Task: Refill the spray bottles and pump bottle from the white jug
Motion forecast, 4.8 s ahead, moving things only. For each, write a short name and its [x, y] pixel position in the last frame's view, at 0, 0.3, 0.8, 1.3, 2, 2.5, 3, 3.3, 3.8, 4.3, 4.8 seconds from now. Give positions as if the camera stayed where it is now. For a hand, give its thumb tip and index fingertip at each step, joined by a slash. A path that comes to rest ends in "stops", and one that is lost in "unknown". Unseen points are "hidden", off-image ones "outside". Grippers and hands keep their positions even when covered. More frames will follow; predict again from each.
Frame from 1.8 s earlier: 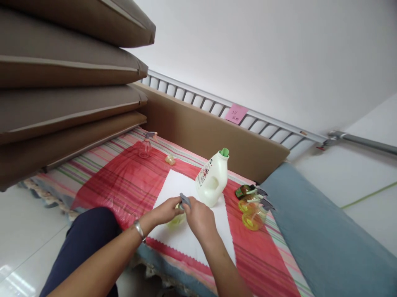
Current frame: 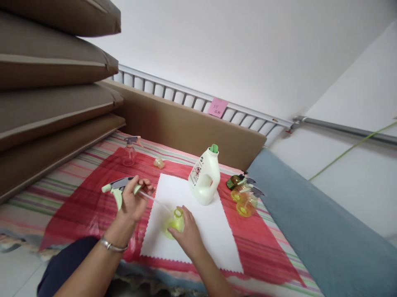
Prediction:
white jug with green spout: [204, 176] [204, 176] [204, 176] [204, 176] [219, 175] [229, 224] [227, 222] [228, 220] [230, 216] [231, 214] [231, 212]
yellow spray bottle body: [174, 224] [173, 220] [171, 202] [169, 198] stops
gray and green spray head with tube: [122, 187] [145, 180] [148, 183] [145, 181] [144, 183] [147, 186] [150, 187] stops
left hand: [139, 177]/[140, 184] [161, 178]/[163, 183] [160, 182]/[170, 181] [157, 180]/[166, 179] [156, 181]/[168, 178] [159, 185]/[170, 182] [160, 186]/[172, 184] stops
right hand: [173, 229]/[178, 207] [171, 232]/[178, 208] [164, 207]/[176, 192] [203, 199]/[210, 190] [225, 173]/[229, 177] [228, 210]/[231, 208] [221, 208]/[225, 206] [221, 207]/[227, 205] [222, 203]/[227, 197] [220, 201]/[227, 195] [219, 200]/[225, 193]

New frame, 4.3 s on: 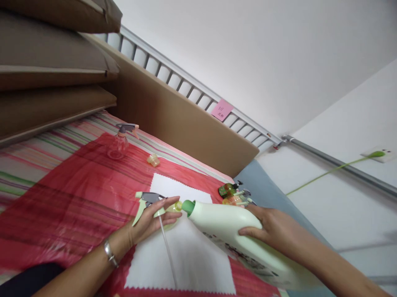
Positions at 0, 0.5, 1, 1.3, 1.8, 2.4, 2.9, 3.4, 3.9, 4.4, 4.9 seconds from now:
white jug with green spout: [247, 242] [248, 240] [249, 239] [249, 238] [249, 237] [249, 235] stops

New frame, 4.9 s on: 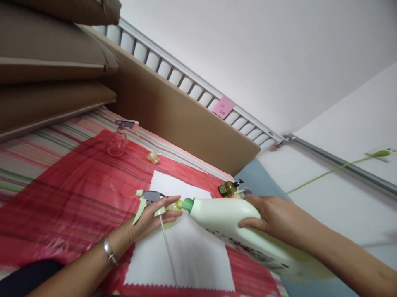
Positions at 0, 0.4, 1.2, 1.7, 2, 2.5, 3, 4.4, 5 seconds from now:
white jug with green spout: [252, 233] [251, 233] [252, 234] [252, 234] [251, 235] [241, 248] hidden [204, 176] [204, 176]
gray and green spray head with tube: [151, 197] [151, 197] [152, 197] [151, 197] [151, 197] [151, 197] [142, 191] [164, 216] [241, 193]
left hand: [165, 198]/[179, 197] [166, 198]/[179, 197] [166, 199]/[178, 198] [165, 198]/[179, 198] [166, 198]/[179, 198] [165, 198]/[179, 198] [158, 189]/[173, 189] unknown
right hand: [240, 220]/[246, 212] [241, 219]/[245, 212] [239, 219]/[246, 211] [240, 219]/[248, 212] [239, 219]/[243, 211] [243, 227]/[243, 225] unknown

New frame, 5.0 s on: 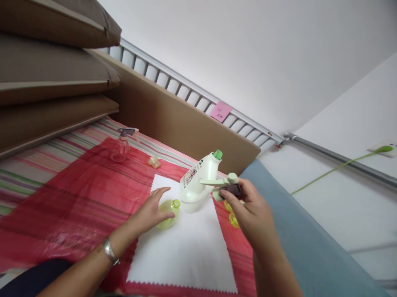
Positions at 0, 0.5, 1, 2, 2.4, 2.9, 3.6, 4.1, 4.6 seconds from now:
gray and green spray head with tube: [230, 189] [218, 182] [184, 191] [181, 191] [180, 193] stops
left hand: [173, 211]/[170, 188] [175, 215]/[176, 193] [173, 218]/[176, 198] [172, 220]/[176, 198] [173, 220]/[176, 198] [179, 206]/[177, 199] [181, 209]/[179, 203] [180, 209]/[178, 198] [181, 209]/[178, 199]
right hand: [224, 189]/[224, 184] [212, 184]/[213, 180] [182, 191]/[182, 192] [179, 192]/[178, 193] [177, 194]/[177, 198] stops

